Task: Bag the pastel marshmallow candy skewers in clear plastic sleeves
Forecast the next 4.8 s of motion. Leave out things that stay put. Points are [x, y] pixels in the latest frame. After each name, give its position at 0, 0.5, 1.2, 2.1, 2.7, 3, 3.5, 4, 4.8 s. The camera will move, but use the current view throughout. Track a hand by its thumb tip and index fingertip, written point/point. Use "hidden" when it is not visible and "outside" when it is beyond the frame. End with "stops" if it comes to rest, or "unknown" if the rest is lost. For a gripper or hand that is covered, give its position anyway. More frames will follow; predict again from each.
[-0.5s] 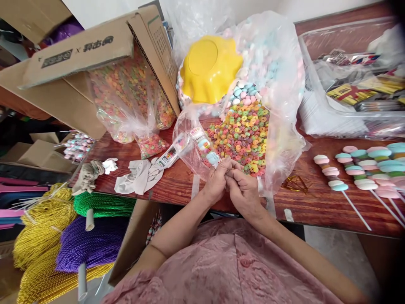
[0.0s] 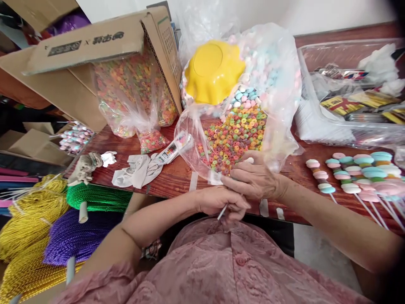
pastel marshmallow skewer: [239, 176] [235, 185] [232, 195] [268, 186] [270, 175] [263, 176] [263, 173] [287, 239] [260, 206]
clear printed plastic sleeve: [240, 173] [236, 185] [234, 194] [272, 184] [274, 173] [267, 174] [266, 171] [292, 243] [262, 209]
gold twist tie: hidden hidden hidden hidden [243, 180] [240, 181] [246, 189] [253, 200] hidden
left hand: [250, 207]/[228, 212] [231, 187]/[226, 193] [230, 200]/[219, 210] [254, 198]/[244, 207] [250, 188]/[246, 198] [248, 189]/[241, 200] [245, 183]/[239, 194] [261, 217]/[246, 221] [271, 199]/[262, 209]
right hand: [232, 187]/[224, 188] [235, 193]/[216, 173] [233, 199]/[224, 195] [303, 193]/[297, 197] [255, 192]/[243, 184] [253, 191]/[241, 184] [247, 195]/[252, 194] [260, 219]/[256, 219] [266, 192]/[259, 197]

